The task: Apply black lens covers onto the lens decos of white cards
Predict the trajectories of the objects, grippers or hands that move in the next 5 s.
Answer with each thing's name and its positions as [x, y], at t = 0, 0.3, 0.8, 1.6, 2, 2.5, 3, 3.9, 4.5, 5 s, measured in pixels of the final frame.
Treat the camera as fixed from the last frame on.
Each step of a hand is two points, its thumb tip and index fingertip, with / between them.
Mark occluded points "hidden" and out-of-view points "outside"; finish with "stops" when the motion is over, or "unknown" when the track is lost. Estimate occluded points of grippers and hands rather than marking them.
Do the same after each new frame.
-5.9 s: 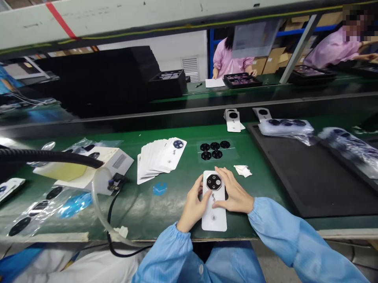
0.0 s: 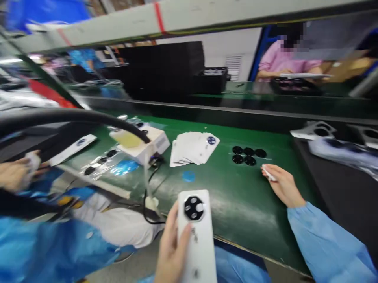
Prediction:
white card with lens deco: [197, 240] [240, 203] [237, 195] [232, 195] [232, 195] [233, 196] stops
small white wipe cloth: [269, 174] [272, 180] [249, 184] [241, 185] [237, 185] [237, 183] [244, 189] hidden hidden [258, 179]
left hand: [186, 225]/[175, 203] [239, 196]/[230, 174] [235, 192]/[234, 169] [234, 191]/[231, 169] stops
right hand: [267, 166]/[265, 166] [268, 174]/[267, 174] [245, 184]/[241, 182] [236, 186]/[234, 187] [234, 185]/[233, 187] [235, 183]/[233, 184] [241, 188]/[239, 189] [239, 189]/[239, 193] [239, 190]/[239, 194] [254, 177]/[254, 177]

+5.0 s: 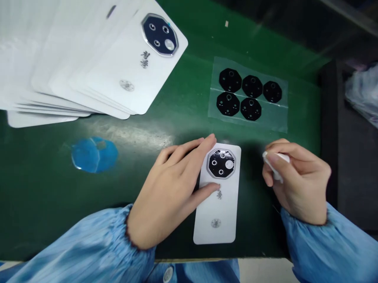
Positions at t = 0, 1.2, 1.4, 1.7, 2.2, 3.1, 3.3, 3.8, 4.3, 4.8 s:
small white wipe cloth: [275, 163] [246, 168] [231, 170] [226, 170] [235, 169] [279, 161] [280, 151] [281, 151] [286, 152] [292, 149]
left hand: [214, 180]/[214, 137] [216, 181]/[213, 138] [216, 180]/[213, 137] [215, 178]/[214, 138] [215, 178]/[214, 136] [215, 180]/[215, 137] [213, 180]/[214, 138] [216, 184]/[213, 137] [225, 124]/[227, 109] [234, 115]/[219, 93]
right hand: [266, 155]/[268, 157] [238, 166]/[234, 164] [227, 168]/[221, 169] [222, 169]/[217, 173] [226, 169]/[219, 170] [255, 153]/[257, 153] [275, 141]/[277, 141] [273, 143]/[278, 141] [280, 142]/[280, 141] [287, 137]/[285, 137]

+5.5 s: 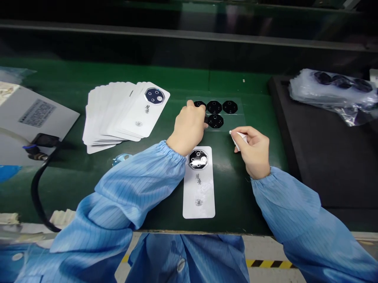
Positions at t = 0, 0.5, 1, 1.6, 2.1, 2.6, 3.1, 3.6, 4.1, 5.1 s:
small white wipe cloth: [239, 140] [229, 152] [225, 152] [222, 151] [222, 151] [222, 152] [222, 152] [223, 153] [222, 153] [224, 156]
black octagonal lens cover: [206, 121] [188, 109] [172, 129] [194, 155] [198, 157] stops
left hand: [204, 125]/[202, 115] [190, 114]/[187, 98] [167, 125]/[173, 114] [192, 168]/[199, 141] [195, 169]/[203, 146] [195, 168]/[200, 144] [195, 168]/[199, 142] [196, 169]/[198, 141] [198, 167]/[199, 141] [199, 165]/[203, 142]
right hand: [232, 133]/[232, 133] [217, 148]/[216, 150] [213, 151]/[211, 153] [213, 150]/[208, 149] [213, 151]/[209, 150] [212, 152]/[209, 151] [213, 151]/[210, 151] [213, 152]/[210, 151] [213, 152]/[210, 152] [217, 157]/[213, 155]

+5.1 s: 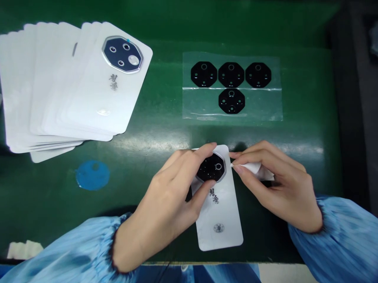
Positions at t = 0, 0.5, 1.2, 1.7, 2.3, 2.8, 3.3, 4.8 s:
white card with lens deco: [216, 198] [221, 198] [218, 197] [219, 197] [215, 198] [210, 198] [211, 199] [195, 205]
small white wipe cloth: [254, 170] [255, 173] [250, 204] [250, 204] [218, 194] hidden hidden [237, 211]
black octagonal lens cover: [211, 168] [213, 168] [214, 167] [214, 167] [211, 167] [209, 167] [209, 168] [196, 175]
left hand: [208, 179]/[216, 146] [209, 183]/[217, 148] [210, 179]/[218, 146] [209, 179]/[217, 142] [210, 183]/[212, 142] [205, 186]/[203, 141] [207, 184]/[207, 143] [198, 172]/[193, 147]
right hand: [239, 168]/[234, 167] [239, 170]/[233, 169] [244, 203]/[234, 202] [242, 202]/[234, 202] [230, 199]/[217, 198] [218, 202]/[211, 193] [225, 205]/[208, 199] [231, 211]/[235, 220]

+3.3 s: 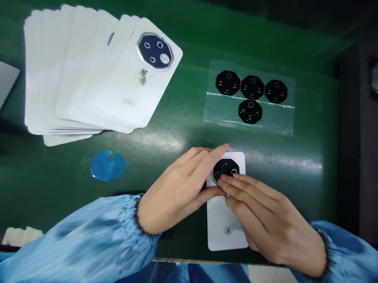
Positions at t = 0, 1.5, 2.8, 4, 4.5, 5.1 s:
white card with lens deco: [227, 201] [219, 205] [219, 208] [327, 230] [356, 255] [356, 255]
small white wipe cloth: hidden [258, 214] [259, 217] outside [338, 217] [298, 227]
black octagonal lens cover: [226, 171] [226, 178] [225, 179] [313, 176] [318, 178] [323, 180]
white card with lens deco: [139, 75] [139, 75] [139, 75] [139, 75] [142, 71] [162, 94]
left hand: [223, 187]/[228, 148] [222, 175]/[219, 151] [211, 166]/[216, 152] [290, 162]/[305, 141] [176, 76]/[141, 42] [124, 102]/[72, 14]
right hand: [242, 208]/[224, 201] [252, 214]/[256, 222] [253, 215]/[257, 222] outside [365, 215]/[320, 187] [296, 229]/[282, 217]

